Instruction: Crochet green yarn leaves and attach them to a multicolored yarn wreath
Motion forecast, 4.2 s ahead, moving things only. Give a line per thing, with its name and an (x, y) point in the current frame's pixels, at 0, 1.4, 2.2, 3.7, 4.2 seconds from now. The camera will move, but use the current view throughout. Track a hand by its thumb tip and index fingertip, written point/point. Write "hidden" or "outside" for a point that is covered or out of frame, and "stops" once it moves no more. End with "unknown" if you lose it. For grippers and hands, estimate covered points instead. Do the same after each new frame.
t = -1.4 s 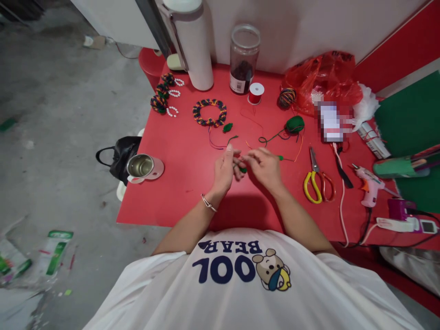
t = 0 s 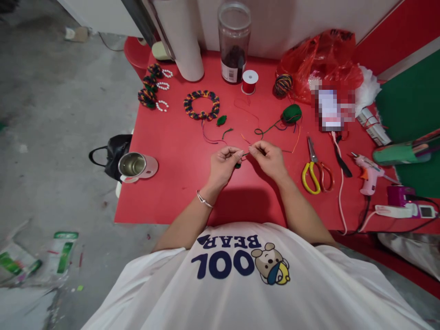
left hand: (245, 150)/(241, 154) (250, 158)/(248, 160) (245, 149)/(241, 154) stops
right hand: (247, 147)/(251, 154) (245, 147)/(259, 163) (249, 146)/(250, 154) (247, 150)/(247, 156) (247, 150)/(247, 155)

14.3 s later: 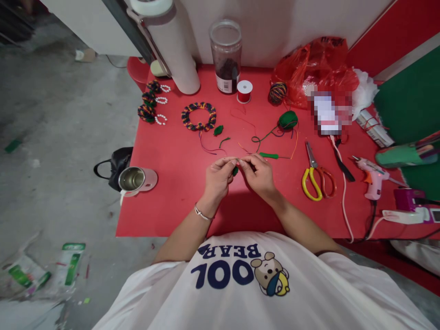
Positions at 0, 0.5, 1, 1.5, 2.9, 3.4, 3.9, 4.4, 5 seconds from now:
left hand: (239, 160)/(236, 161) (239, 161)/(237, 160) (239, 160)/(237, 160) (240, 161)/(237, 161) (240, 160)/(236, 161) (239, 158)/(236, 160) (244, 163)/(243, 165) (244, 167)/(247, 165) (241, 160)/(238, 162)
right hand: (240, 161)/(238, 164) (240, 160)/(239, 165) (241, 159)/(239, 163) (240, 160)/(239, 166) (241, 160)/(239, 163) (242, 160)/(240, 163) (244, 159)/(242, 163) (244, 159)/(244, 164) (251, 154)/(247, 162)

